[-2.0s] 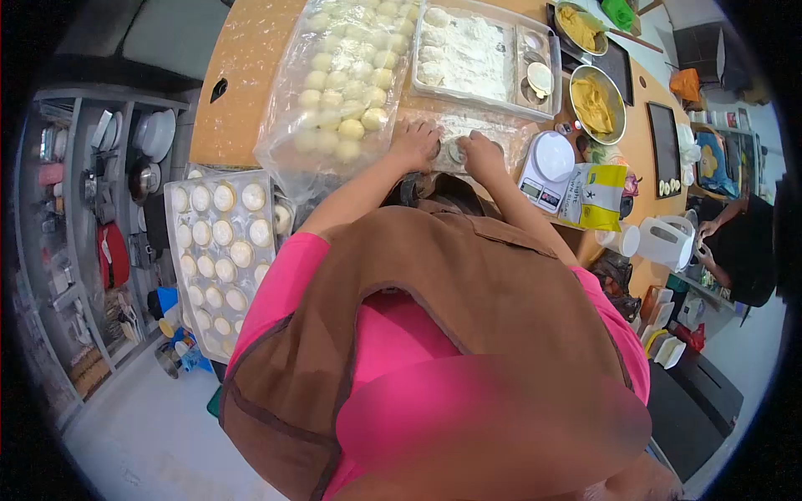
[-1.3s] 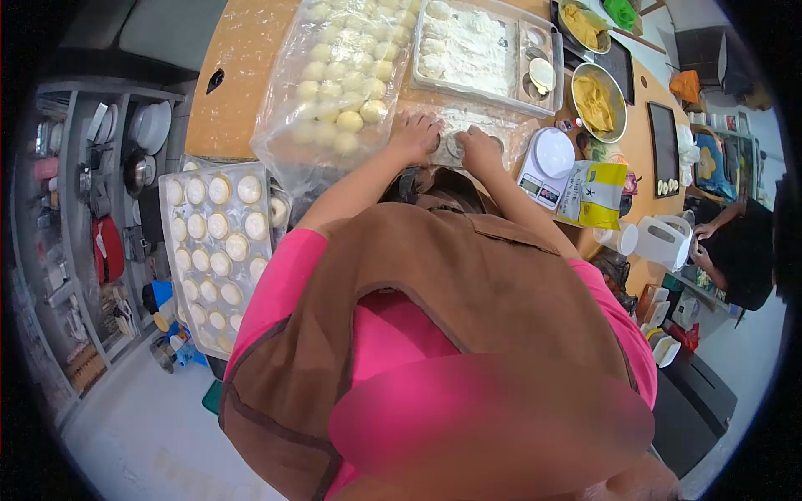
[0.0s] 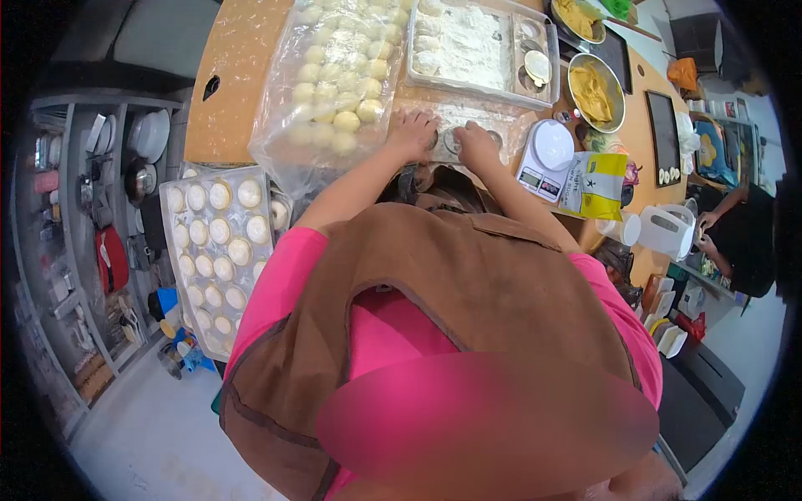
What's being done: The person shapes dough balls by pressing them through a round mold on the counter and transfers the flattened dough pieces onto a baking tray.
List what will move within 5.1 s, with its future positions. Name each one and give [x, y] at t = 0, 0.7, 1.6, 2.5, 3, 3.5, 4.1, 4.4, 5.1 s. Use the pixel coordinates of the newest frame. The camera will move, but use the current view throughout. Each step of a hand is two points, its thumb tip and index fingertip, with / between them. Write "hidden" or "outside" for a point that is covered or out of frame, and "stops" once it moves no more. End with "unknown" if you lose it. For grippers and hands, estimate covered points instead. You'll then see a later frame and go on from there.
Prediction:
round dough press: [455, 139] [457, 139] [482, 120] [455, 138] [473, 129] [456, 138] [462, 137] [456, 139] [464, 131]
right hand: [465, 141]/[460, 136] [470, 140]/[460, 131] [486, 123]/[485, 114] [464, 138]/[461, 136] [484, 128]/[476, 117] [470, 141]/[460, 134] [471, 136]/[464, 129] [469, 140]/[462, 137] [475, 131]/[467, 123]

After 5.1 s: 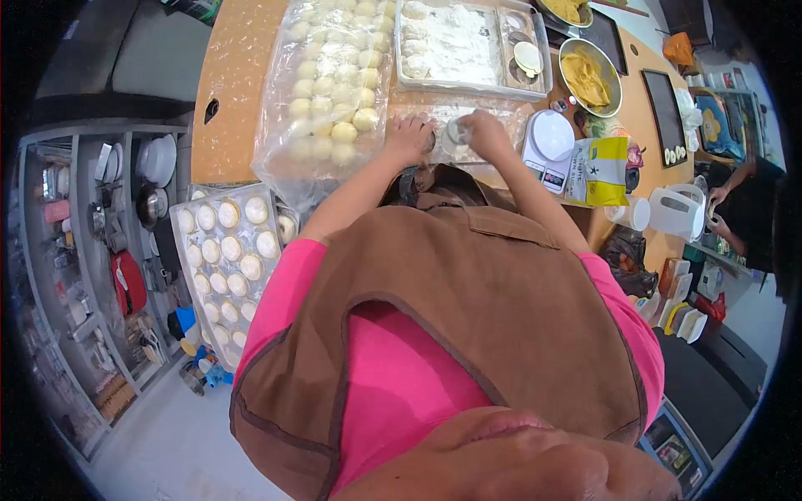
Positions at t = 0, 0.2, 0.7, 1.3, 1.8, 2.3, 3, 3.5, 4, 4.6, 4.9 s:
clear three-hole mold plate: [454, 142] [454, 141] [452, 141] [454, 141] [452, 142] [447, 142] [424, 101] [336, 106] [353, 102] [421, 135] [448, 154]
round dough press: [460, 130] [467, 132] [453, 139] [464, 128] [453, 138] [452, 139] [519, 118] [511, 122] stops
floured dough piece: [453, 141] [453, 141] [453, 141] [453, 141] [453, 141] [453, 141] [453, 141] [449, 142] [453, 139] [516, 126] [524, 120]
left hand: [423, 158]/[433, 116] [424, 158]/[433, 118] [423, 156]/[433, 116] [425, 158]/[434, 114] [424, 158]/[433, 118] [427, 150]/[432, 117] [413, 152]/[399, 102] [360, 167]/[319, 122] [374, 165]/[329, 119] [399, 173]/[391, 124] [415, 174]/[426, 132]
right hand: [470, 129]/[461, 122] [477, 129]/[468, 120] [463, 138]/[455, 135] [475, 126]/[465, 117] [466, 139]/[455, 134] [463, 140]/[456, 135] [527, 118]/[526, 106] [458, 160]/[450, 134] [467, 137]/[457, 126] [518, 129]/[516, 119] [529, 116]/[522, 106]

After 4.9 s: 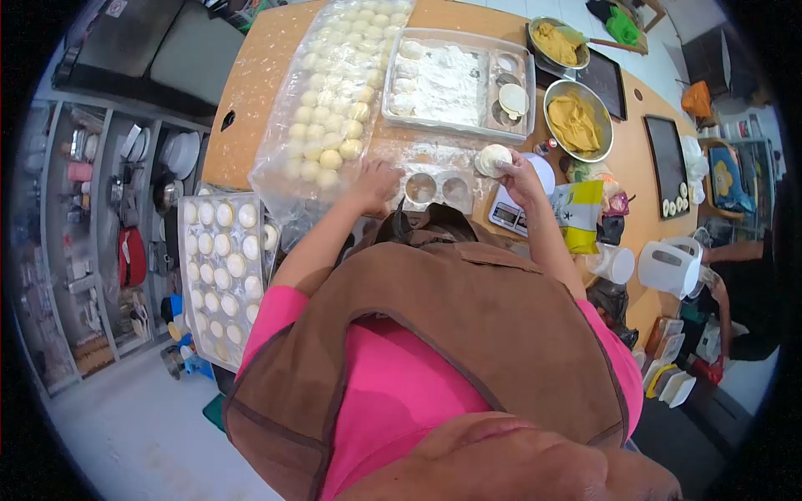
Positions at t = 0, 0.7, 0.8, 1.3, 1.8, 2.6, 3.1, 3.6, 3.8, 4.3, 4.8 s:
floured dough piece: [494, 160] [331, 195] [284, 231] [257, 377] [264, 376] [262, 365] [262, 365] [262, 365] [262, 365] hidden hidden
floured dough piece: [402, 105] [402, 105] [402, 105] [402, 105] [402, 105] [402, 105] [402, 105] [400, 102] [410, 108] [447, 111] [444, 157]
left hand: [384, 204]/[398, 166] [304, 275]/[290, 260] [276, 313]/[266, 307] [275, 393]/[263, 399] [282, 387]/[266, 395] [282, 379]/[254, 371] [271, 363]/[256, 358] [290, 269]/[269, 256] [306, 252]/[286, 237] [353, 188]/[344, 163] [394, 192]/[406, 157]
right hand: [496, 156]/[492, 146] [324, 199]/[321, 191] [279, 233]/[275, 225] [256, 372]/[253, 370] [266, 373]/[259, 372] [240, 300]/[232, 291] [319, 196]/[320, 183] [411, 101]/[396, 92] [418, 108]/[407, 98] [448, 110]/[438, 96] [444, 164]/[439, 148]

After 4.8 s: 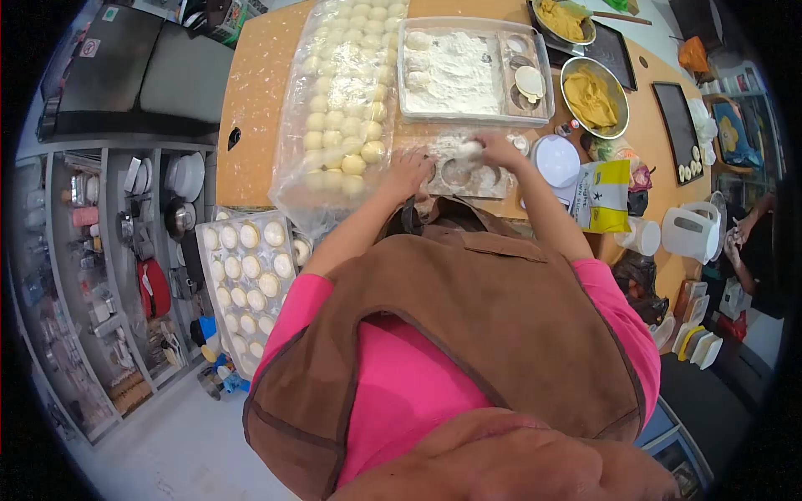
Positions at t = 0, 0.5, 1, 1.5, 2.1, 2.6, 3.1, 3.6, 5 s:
round dough press: [520, 145] [513, 144] [451, 172] [449, 174] [449, 174] [448, 172] [459, 160] [446, 172] [451, 166]
floured dough piece: [470, 149] [455, 172] stops
left hand: [425, 191]/[433, 154] [425, 194]/[438, 151] [422, 179]/[437, 151] [420, 167]/[436, 152] stops
right hand: [474, 157]/[466, 141] [521, 150]/[514, 136] [464, 170]/[458, 165] [460, 172]/[453, 168] [460, 170]/[453, 167] [457, 170]/[453, 169] [466, 161]/[459, 155] [457, 168]/[453, 168] [461, 165]/[454, 161]

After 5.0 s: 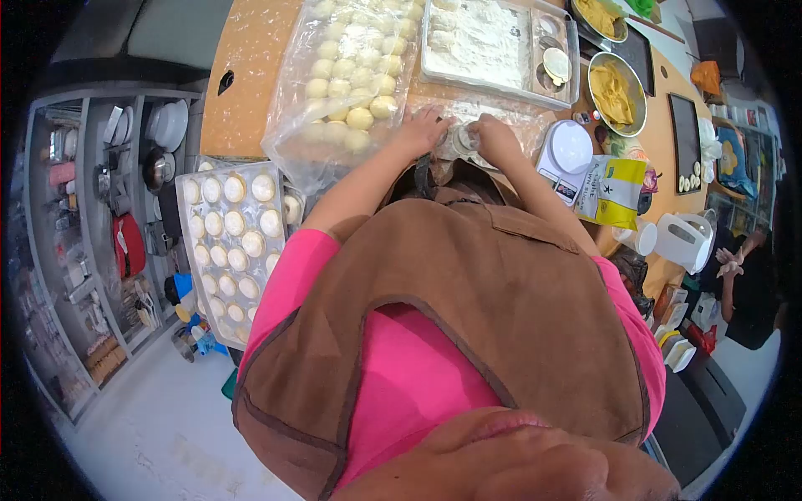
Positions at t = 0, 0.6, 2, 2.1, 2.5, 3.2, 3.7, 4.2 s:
round dough press: [469, 134] [462, 139] [462, 138] [463, 139] [486, 133] [462, 141] [473, 132] [465, 139]
right hand: [480, 134]/[472, 129] [473, 141]/[467, 137] [472, 140]/[466, 136] [473, 139]/[466, 135] [493, 134]/[489, 126] [473, 140]/[468, 138] [480, 133]/[475, 130] [476, 138]/[468, 136]

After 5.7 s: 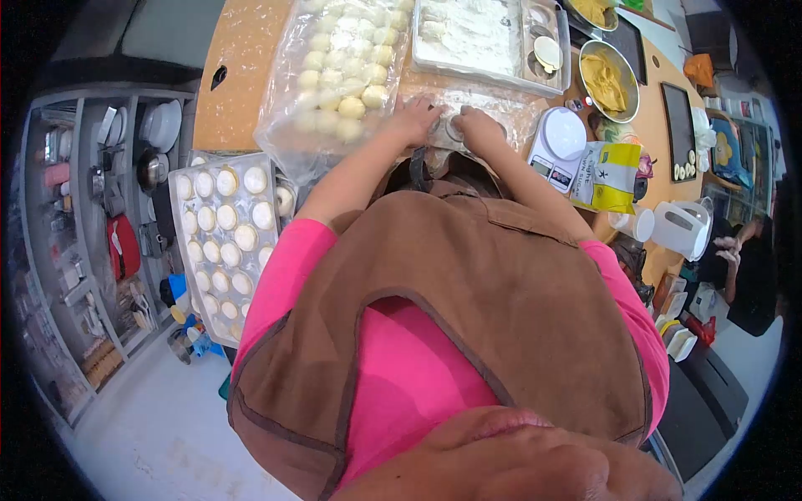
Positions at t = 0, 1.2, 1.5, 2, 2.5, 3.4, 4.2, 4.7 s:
clear three-hole mold plate: [452, 132] [370, 82] [310, 125] [264, 197] [226, 353] [315, 426] [303, 417] [234, 353]
round dough press: [456, 128] [519, 119] stops
floured dough piece: hidden [458, 126] [461, 130] [458, 121] [283, 219] [261, 337] stops
left hand: [425, 141]/[445, 103] [382, 137]/[345, 99] [337, 173]/[290, 151] [304, 235]/[255, 226] [266, 361]/[238, 370] [333, 418]/[326, 434] [325, 410]/[314, 427] [271, 362]/[240, 368]
right hand: [468, 127]/[457, 124] [473, 136]/[464, 110] [464, 141]/[450, 121] [456, 127]/[453, 113] [276, 229]/[272, 220] [258, 344]/[253, 337] [273, 352]/[249, 348] [240, 260]/[225, 236]

